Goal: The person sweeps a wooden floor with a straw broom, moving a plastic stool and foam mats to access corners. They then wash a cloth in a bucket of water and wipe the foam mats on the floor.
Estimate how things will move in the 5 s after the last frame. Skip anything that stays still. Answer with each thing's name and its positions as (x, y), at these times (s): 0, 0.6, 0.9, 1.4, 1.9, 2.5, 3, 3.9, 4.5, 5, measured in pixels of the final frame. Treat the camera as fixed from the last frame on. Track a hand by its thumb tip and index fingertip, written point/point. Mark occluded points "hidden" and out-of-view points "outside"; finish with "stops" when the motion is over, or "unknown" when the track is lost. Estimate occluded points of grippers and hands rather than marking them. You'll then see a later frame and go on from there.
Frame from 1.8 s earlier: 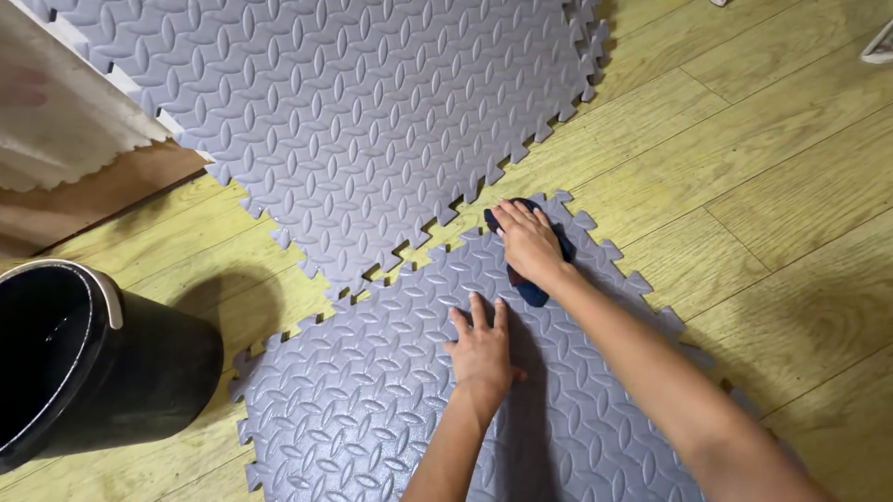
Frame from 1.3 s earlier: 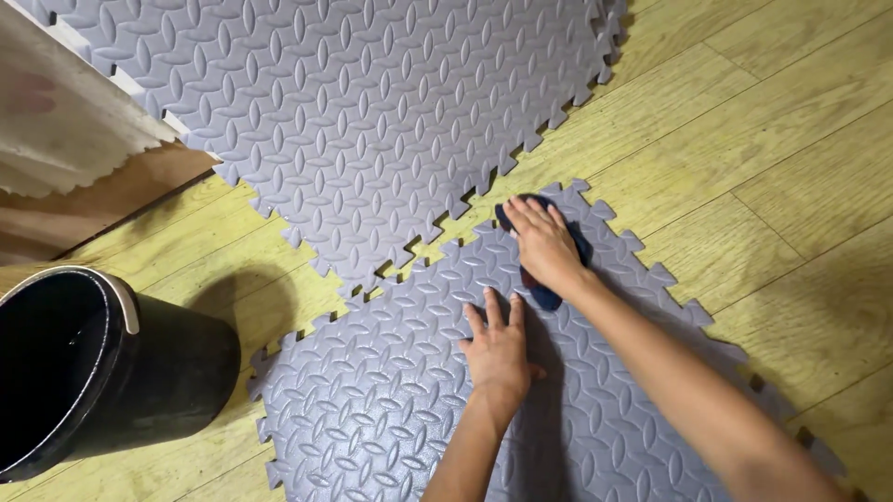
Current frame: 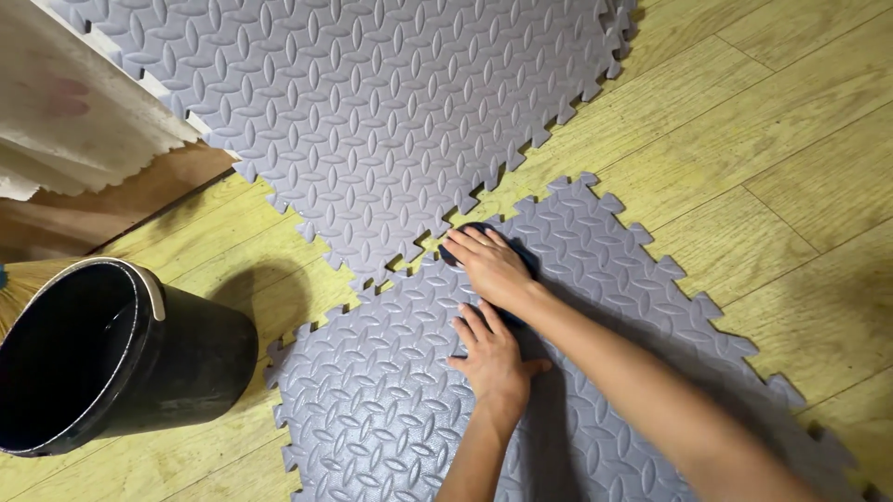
dark blue cloth: (493, 271) (516, 284) (586, 226) (601, 269) (612, 254) (627, 248) (635, 278) (636, 379) (683, 372) (576, 430)
left hand: (549, 371)/(478, 304) (546, 373)/(496, 298) (545, 375)/(529, 291) (546, 374)/(533, 289) (544, 372)/(532, 289) (536, 369)/(548, 325) (541, 363)/(547, 321) (556, 391)/(549, 331) (552, 387)/(547, 333) (531, 436)/(518, 373)
right hand: (471, 269)/(449, 244) (500, 278)/(479, 250) (556, 216)/(551, 190) (567, 247)/(559, 218) (577, 236)/(573, 205) (593, 235)/(598, 201) (593, 265)/(597, 228) (589, 364)/(588, 315) (639, 345)/(648, 295) (548, 408)/(542, 359)

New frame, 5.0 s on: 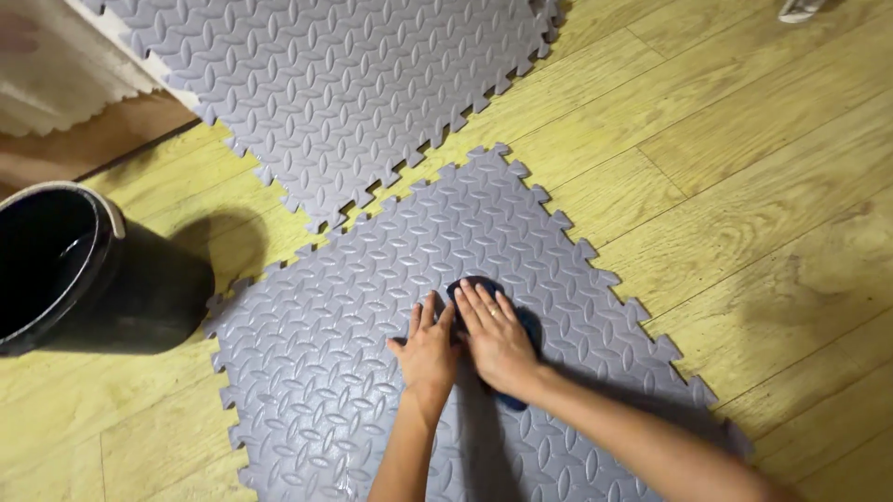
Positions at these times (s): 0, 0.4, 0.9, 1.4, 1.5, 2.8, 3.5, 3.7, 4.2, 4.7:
dark blue cloth: (497, 339) (525, 241) (500, 199) (445, 225) (454, 241) (504, 362) (576, 274) (564, 266) (546, 252) (430, 340)
left hand: (462, 351)/(452, 300) (422, 366)/(390, 305) (406, 365)/(372, 304) (408, 348)/(378, 275) (412, 346)/(383, 272) (483, 408)/(438, 328) (481, 400)/(437, 318) (482, 394)/(436, 314) (379, 426)/(334, 374) (349, 474)/(306, 408)
right hand: (475, 324)/(471, 283) (486, 231)/(491, 198) (465, 193)/(467, 167) (418, 218)/(415, 188) (424, 228)/(419, 198) (484, 342)/(471, 305) (547, 256)/(547, 224) (528, 252)/(532, 218) (506, 241)/(510, 208) (407, 337)/(389, 309)

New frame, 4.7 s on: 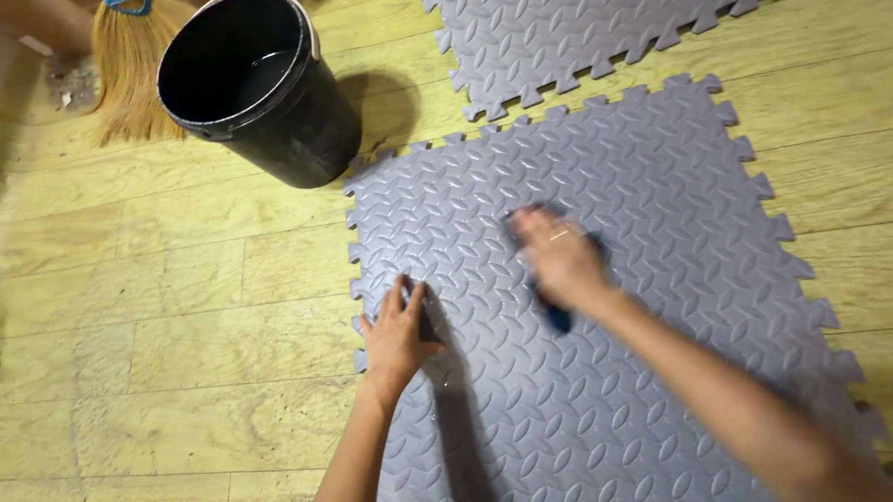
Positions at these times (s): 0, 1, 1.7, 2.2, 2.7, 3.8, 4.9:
dark blue cloth: (558, 265) (543, 234) (457, 326) (398, 359) (390, 346) (407, 340) (428, 363)
left hand: (441, 353)/(419, 282) (344, 447)/(344, 391) (396, 445)/(368, 368) (402, 439)/(343, 357) (399, 437)/(340, 351) (399, 439)/(357, 347) (373, 402)/(351, 349)
right hand: (535, 254)/(528, 220) (502, 233)/(497, 198) (430, 339)/(414, 306) (383, 387)/(357, 364) (374, 375)/(350, 349) (389, 364)/(364, 335) (409, 379)/(376, 351)

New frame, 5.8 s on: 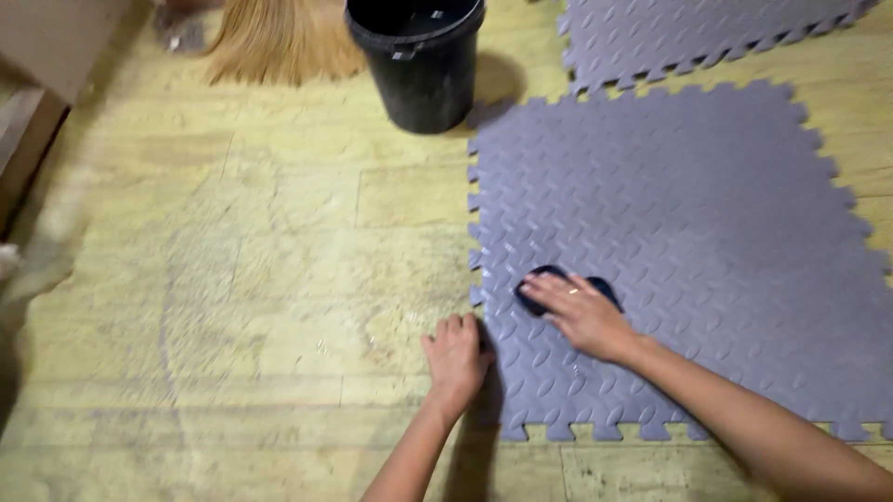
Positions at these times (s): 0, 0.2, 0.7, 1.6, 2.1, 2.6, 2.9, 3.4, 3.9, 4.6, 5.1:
dark blue cloth: (567, 296) (636, 256) (664, 301) (636, 290) (555, 207) (550, 194) (553, 199) (524, 199) (532, 218) (499, 219) (504, 220)
gray interlocking foam mat: (667, 240) (667, 240) (654, 250) (734, 254) (700, 231) stops
left hand: (489, 358)/(474, 322) (500, 339)/(473, 321) (486, 333)/(476, 309) (526, 279)/(506, 231) (519, 287)/(495, 241) (523, 287)/(497, 239) (512, 287)/(492, 235) (512, 286)/(488, 236) (511, 290)/(476, 238) (455, 277)/(460, 248) (457, 288)/(460, 253)
right hand: (550, 310)/(532, 277) (603, 261)/(601, 228) (630, 296)/(640, 262) (596, 291)/(607, 254) (529, 211)/(529, 182) (525, 198)/(526, 173) (528, 204)/(528, 177) (498, 207)/(496, 182) (509, 228)/(503, 200) (475, 228)/(470, 204) (479, 230)/(474, 204)

